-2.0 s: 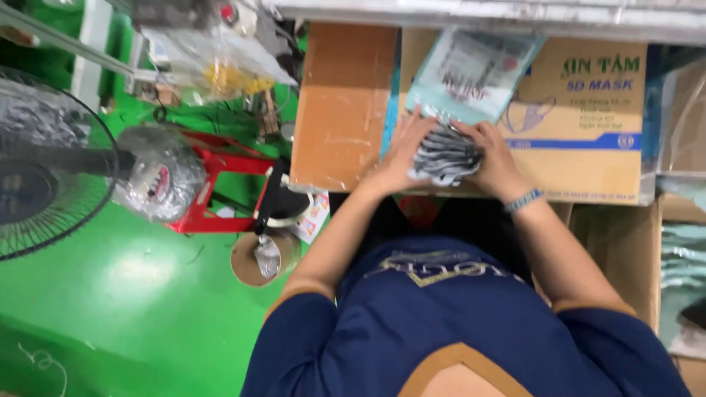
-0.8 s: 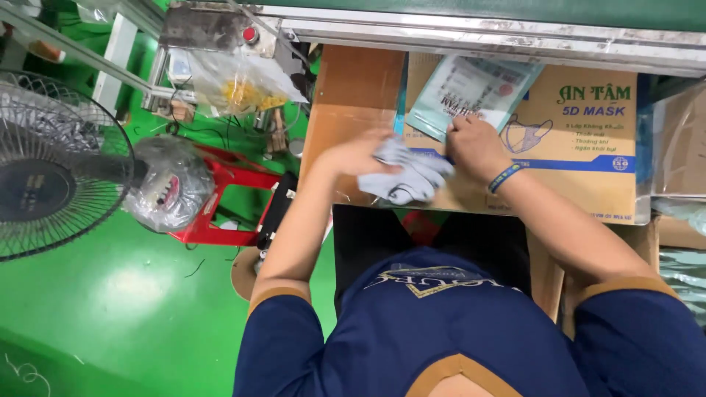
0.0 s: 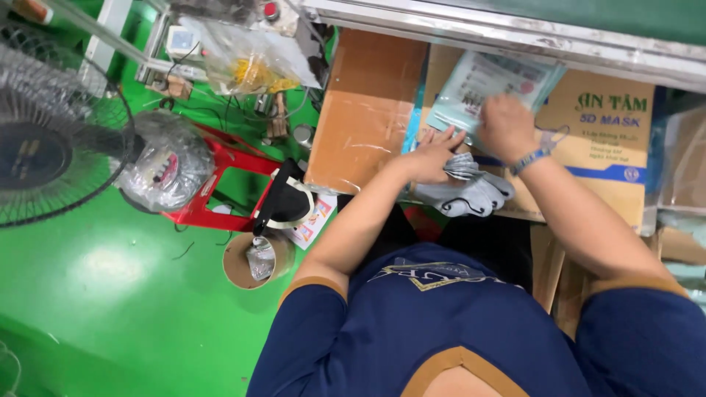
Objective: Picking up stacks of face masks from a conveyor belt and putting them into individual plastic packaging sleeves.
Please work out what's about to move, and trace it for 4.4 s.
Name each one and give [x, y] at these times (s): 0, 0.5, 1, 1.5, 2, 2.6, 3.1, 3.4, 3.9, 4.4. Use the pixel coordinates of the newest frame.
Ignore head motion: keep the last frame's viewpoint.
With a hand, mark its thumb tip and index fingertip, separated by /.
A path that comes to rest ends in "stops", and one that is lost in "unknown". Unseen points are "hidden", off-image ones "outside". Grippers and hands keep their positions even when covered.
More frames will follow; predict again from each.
stack of grey face masks: [466, 187] [468, 187] [450, 150] [515, 145] [487, 234] [500, 231] hidden hidden hidden hidden
mint-green printed plastic sleeve: [491, 94] [495, 93] [533, 113] [521, 136] [493, 223] [512, 218] hidden hidden hidden hidden
stack of grey face masks: hidden hidden hidden hidden hidden hidden outside outside outside [493, 103]
left hand: [461, 187]/[469, 163] [463, 187]/[472, 165] [452, 149]/[453, 138] [471, 160]/[486, 158] [477, 228]/[475, 213] [472, 209]/[472, 200] [442, 181]/[444, 159] [414, 90]/[414, 32] outside [460, 133]/[454, 74]
right hand: [483, 124]/[485, 117] [475, 110]/[469, 101] [472, 144]/[474, 117] [471, 181]/[472, 146] [488, 219]/[484, 205] [528, 205]/[521, 197] outside/[696, 115] [673, 117]/[650, 116] [514, 127]/[509, 122] [478, 152]/[483, 137]

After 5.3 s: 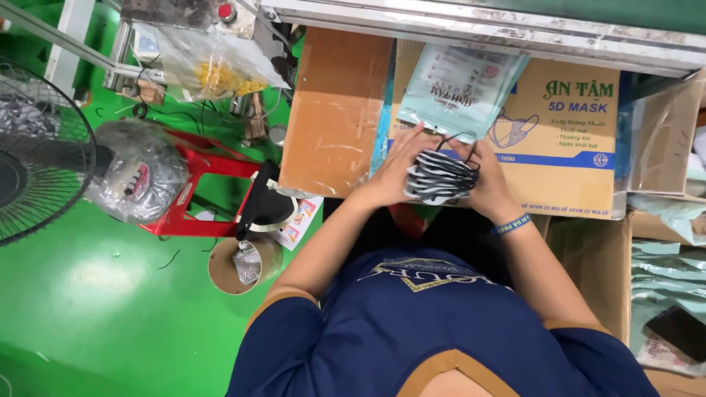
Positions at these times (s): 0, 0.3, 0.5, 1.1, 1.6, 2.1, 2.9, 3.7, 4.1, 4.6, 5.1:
stack of grey face masks: [441, 174] [450, 161] [484, 149] [407, 145] [440, 180] [424, 164] [473, 146] [487, 221] [498, 222] [497, 223] [527, 225]
mint-green printed plastic sleeve: [461, 90] [461, 90] [461, 90] [461, 76] [471, 83] [474, 128] [477, 141] [481, 216] [494, 218] [487, 216] [508, 216]
left hand: [434, 187]/[434, 137] [436, 181]/[439, 146] [441, 197]/[446, 146] [394, 148]/[398, 107] [440, 184]/[445, 157] [419, 163]/[428, 145] [431, 166]/[438, 154] [452, 203]/[448, 183] [460, 206]/[455, 194] [443, 206]/[434, 200] [453, 206]/[445, 200]
right hand: [453, 172]/[463, 153] [451, 190]/[452, 164] [458, 184]/[455, 164] [449, 130]/[450, 126] [455, 118]/[455, 104] [463, 124]/[452, 122] [428, 183]/[426, 150] [480, 203]/[476, 196] [504, 200]/[499, 194] [494, 197]/[492, 188] [476, 210]/[475, 202]

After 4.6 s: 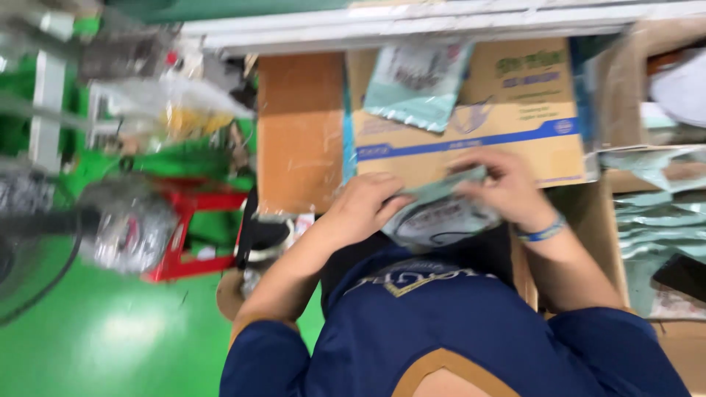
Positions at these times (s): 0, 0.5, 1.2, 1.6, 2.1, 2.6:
stack of grey face masks: hidden outside outside outside [396, 80] [408, 168]
left hand: [409, 203]/[400, 199] [419, 201]/[410, 197] [308, 71]/[290, 24] outside [405, 108]/[391, 82] [403, 187]/[392, 134]
right hand: [459, 185]/[456, 176] [443, 201]/[440, 194] [669, 39]/[656, 45] [517, 82]/[509, 82] [379, 147]/[397, 86] [407, 179]/[413, 139]

